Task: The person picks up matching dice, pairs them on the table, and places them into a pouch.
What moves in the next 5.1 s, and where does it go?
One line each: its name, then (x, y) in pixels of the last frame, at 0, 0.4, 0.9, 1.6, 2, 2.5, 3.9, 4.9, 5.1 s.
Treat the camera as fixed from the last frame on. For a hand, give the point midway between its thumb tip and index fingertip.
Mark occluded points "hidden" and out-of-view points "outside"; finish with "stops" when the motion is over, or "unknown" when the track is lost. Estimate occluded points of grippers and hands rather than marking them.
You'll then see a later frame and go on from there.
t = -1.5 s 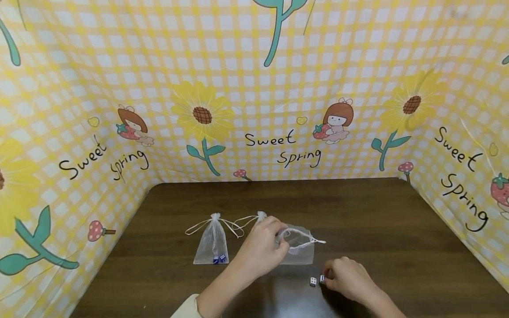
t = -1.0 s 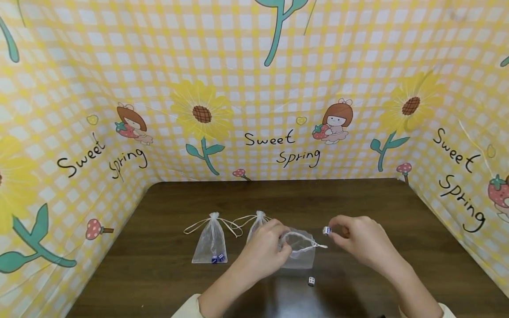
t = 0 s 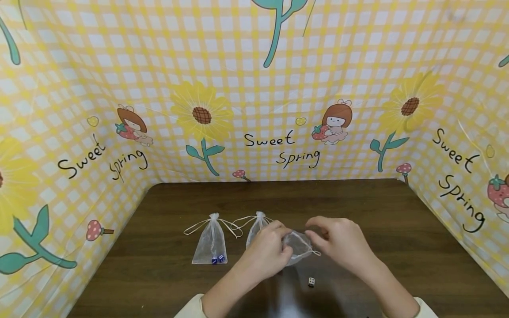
white die: (311, 282) (311, 282) (312, 281) (327, 243) (322, 230) (301, 239) hidden hidden hidden
left hand: (280, 237) (277, 233) (276, 235) (276, 236) (279, 238) (281, 238) (279, 235) (268, 228) (266, 227)
right hand: (298, 230) (307, 259) (303, 280) (319, 244) (315, 231) (293, 238) (313, 234) (327, 226) (329, 224)

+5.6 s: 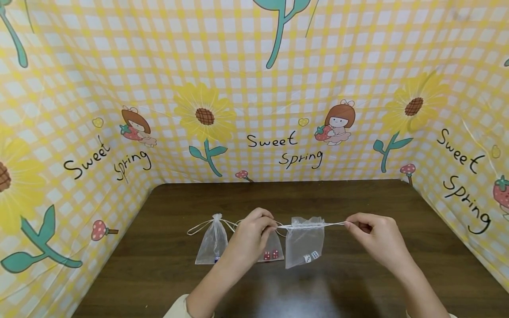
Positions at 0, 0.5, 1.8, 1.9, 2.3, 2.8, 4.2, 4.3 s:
right hand: (335, 223) (336, 224) (340, 225) (341, 225) (342, 227) (343, 228) (350, 229) (351, 229)

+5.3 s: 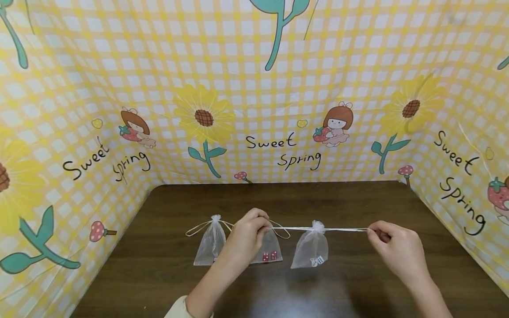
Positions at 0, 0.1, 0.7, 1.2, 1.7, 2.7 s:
left hand: (262, 228) (264, 227) (268, 229) (270, 225) (270, 220) (270, 219)
right hand: (358, 231) (358, 230) (354, 230) (347, 225) (344, 222) (337, 222)

